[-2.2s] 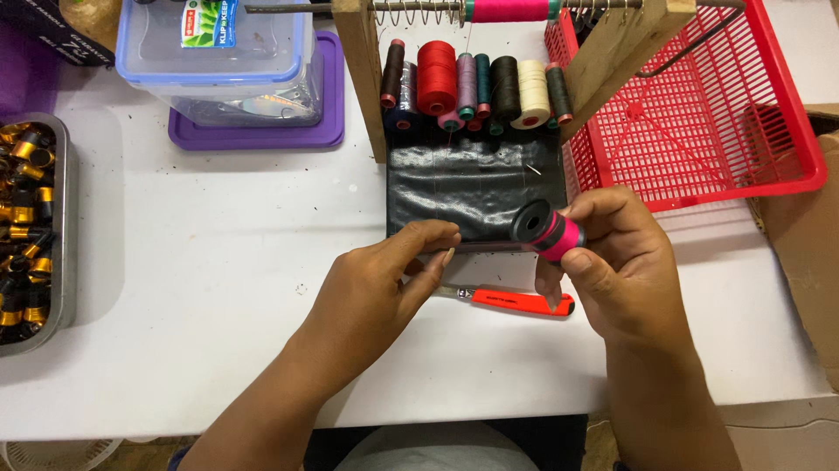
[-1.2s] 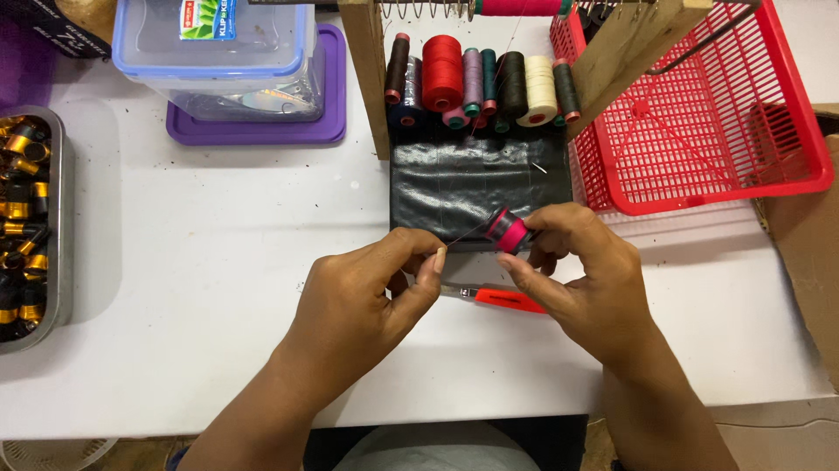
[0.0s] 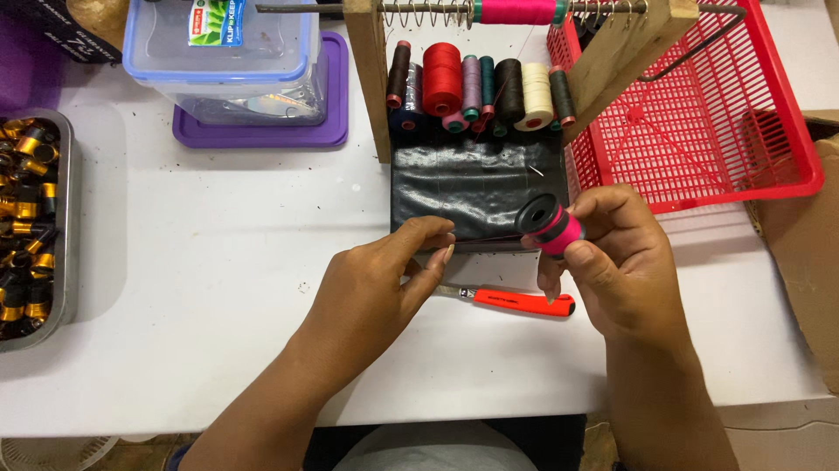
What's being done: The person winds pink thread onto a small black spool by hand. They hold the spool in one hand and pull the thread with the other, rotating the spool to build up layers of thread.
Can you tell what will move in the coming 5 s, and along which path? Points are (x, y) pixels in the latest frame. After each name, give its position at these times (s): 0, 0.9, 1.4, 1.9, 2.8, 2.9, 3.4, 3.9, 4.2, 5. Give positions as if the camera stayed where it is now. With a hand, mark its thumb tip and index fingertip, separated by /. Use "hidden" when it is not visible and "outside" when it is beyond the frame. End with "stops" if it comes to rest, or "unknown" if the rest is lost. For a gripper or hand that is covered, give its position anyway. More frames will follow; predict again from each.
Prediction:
small black spool with pink bands: (551, 225) (486, 258) (510, 227) (530, 219) (518, 320) (488, 320) (508, 228) (528, 216) (543, 221) (487, 331)
thin pink thread strand: (482, 241) (446, 241) (466, 238) (476, 237) (445, 266) (437, 266) (463, 236) (474, 234) (480, 239) (437, 273)
left hand: (442, 259)/(447, 232) (425, 247)/(422, 248) (434, 265)/(434, 272) (440, 259)/(440, 259) (419, 238)/(420, 210) (417, 234)/(409, 207) (425, 265)/(433, 271) (438, 259)/(441, 255) (442, 260)/(442, 234) (412, 229)/(411, 193)
right hand: (575, 249)/(577, 217) (486, 291)/(501, 257) (502, 260)/(535, 227) (522, 250)/(560, 217) (549, 333)/(530, 293) (502, 340)/(497, 306) (501, 261)/(528, 226) (520, 250)/(561, 218) (554, 247)/(580, 219) (502, 346)/(495, 319)

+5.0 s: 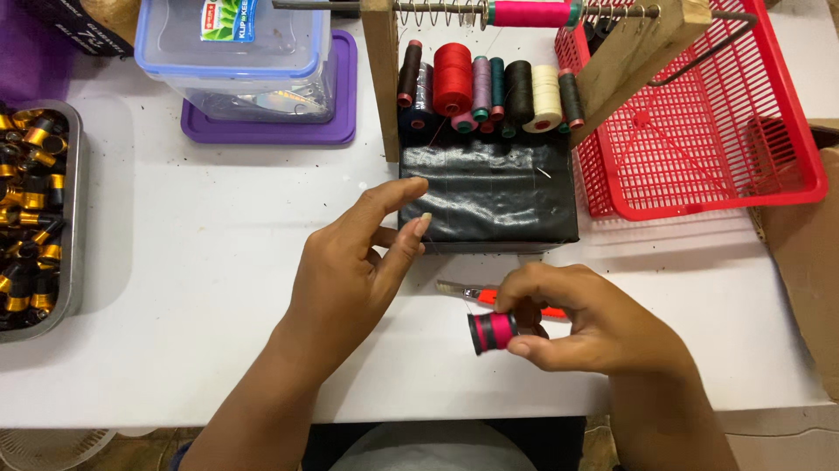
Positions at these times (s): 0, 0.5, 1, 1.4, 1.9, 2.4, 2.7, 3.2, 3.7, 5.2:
small black spool with pink bands: (493, 331) (519, 226) (542, 210) (536, 210) (518, 254) (488, 242) (504, 213) (526, 198) (531, 202) (514, 198)
thin pink thread strand: (446, 272) (468, 232) (482, 228) (481, 227) (466, 251) (451, 229) (459, 224) (474, 219) (478, 221) (464, 217)
left hand: (422, 227)/(421, 192) (430, 255)/(433, 253) (439, 253)/(440, 246) (439, 243)/(442, 242) (431, 236)/(438, 204) (423, 234)/(423, 235) (432, 243)/(432, 244) (442, 243)/(440, 225) (440, 239)/(441, 217) (430, 248)/(429, 255)
right hand: (508, 346)/(501, 319) (510, 258)/(541, 225) (531, 238)/(569, 213) (546, 230)/(566, 210) (550, 250)/(533, 231) (490, 266)/(500, 236) (500, 240)/(526, 210) (515, 228)/(554, 198) (546, 220)/(558, 199) (507, 226)/(533, 198)

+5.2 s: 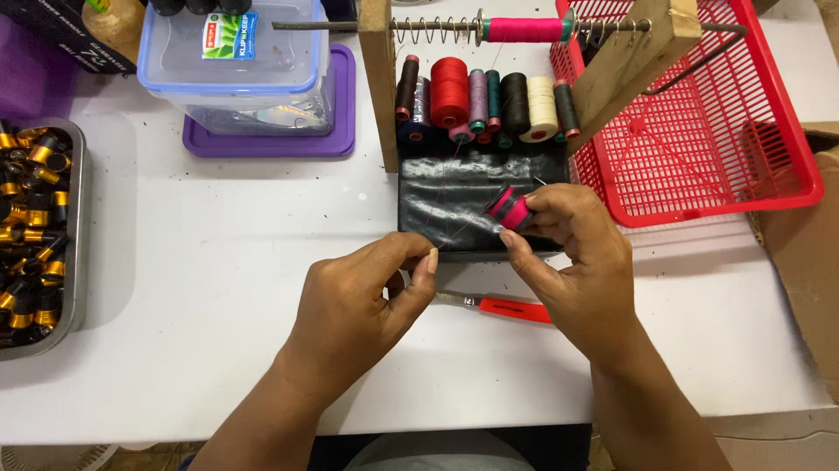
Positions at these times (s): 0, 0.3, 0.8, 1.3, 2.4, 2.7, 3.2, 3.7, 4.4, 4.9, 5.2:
small black spool with pink bands: (511, 209) (520, 201) (529, 196) (534, 214) (502, 228) (515, 219) (531, 212) (539, 222) (537, 286) (482, 245) (504, 221)
thin pink thread strand: (463, 229) (469, 225) (478, 221) (477, 231) (451, 232) (460, 228) (473, 225) (476, 230) (471, 251) (439, 235) (454, 229)
left hand: (429, 261)/(428, 267) (434, 256)/(434, 259) (443, 260)/(443, 235) (440, 255)/(439, 230) (412, 254)/(415, 254) (420, 253)/(423, 256) (432, 248)/(432, 245) (431, 249)/(435, 223) (425, 245)/(433, 219) (410, 245)/(411, 242) (418, 251)/(420, 252)
right hand: (505, 236)/(530, 209) (523, 228)/(537, 205) (521, 229)/(551, 194) (560, 229)/(547, 212) (497, 260)/(525, 226) (504, 246)/(535, 223) (523, 245)/(566, 216) (567, 246)/(565, 221) (576, 290)/(548, 264) (482, 275)/(497, 244) (498, 248)/(525, 222)

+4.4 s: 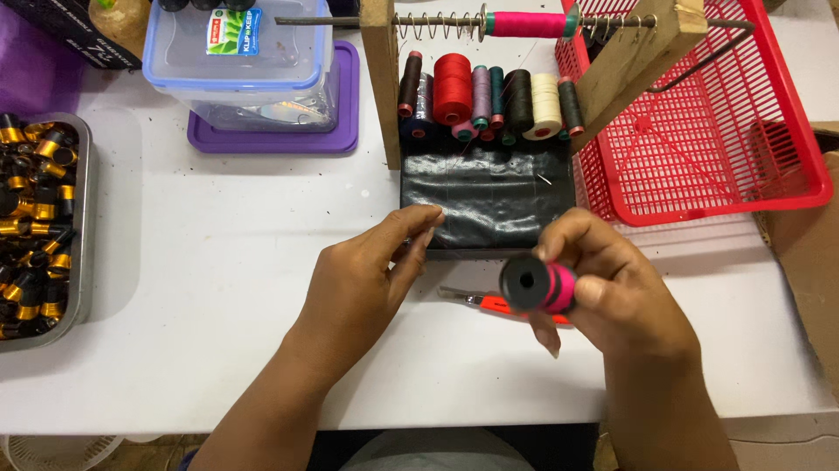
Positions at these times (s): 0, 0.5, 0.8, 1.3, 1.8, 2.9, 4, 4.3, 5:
small black spool with pink bands: (537, 284) (483, 243) (506, 219) (524, 208) (539, 211) (493, 241) (533, 213) (539, 221) (467, 301)
thin pink thread strand: (472, 249) (440, 232) (455, 227) (469, 223) (476, 223) (446, 233) (475, 228) (475, 232) (426, 258)
left hand: (426, 242)/(434, 217) (411, 242)/(412, 239) (419, 247)/(421, 249) (428, 247)/(429, 239) (427, 243)/(430, 224) (410, 243)/(410, 246) (433, 246)/(429, 238) (430, 244)/(432, 230) (397, 228)/(395, 197)
right hand: (577, 288)/(549, 263) (484, 273)/(499, 242) (500, 246)/(527, 220) (515, 241)/(555, 212) (550, 240)/(571, 210) (492, 271)/(506, 238) (536, 249)/(570, 219) (554, 250)/(574, 220) (482, 320)/(480, 301)

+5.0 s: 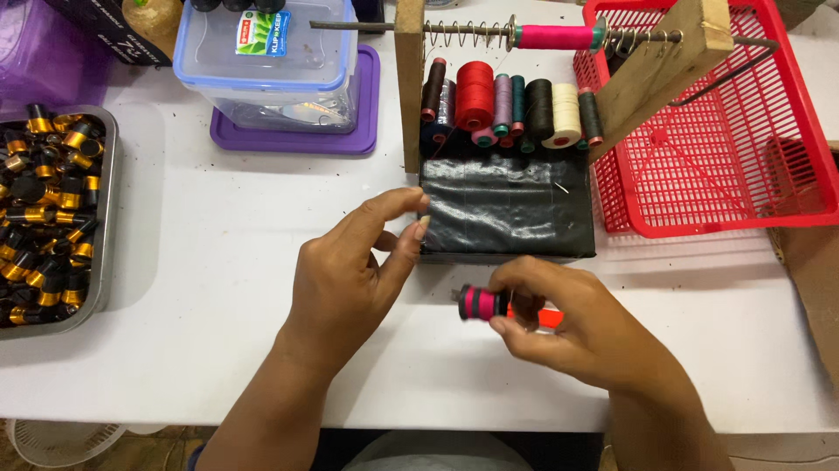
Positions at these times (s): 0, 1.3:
small black spool with pink bands: (482, 304) (559, 228)
thin pink thread strand: (444, 259) (495, 235)
left hand: (419, 229)/(418, 198) (446, 248)/(450, 231)
right hand: (497, 323)/(495, 304) (572, 258)/(596, 227)

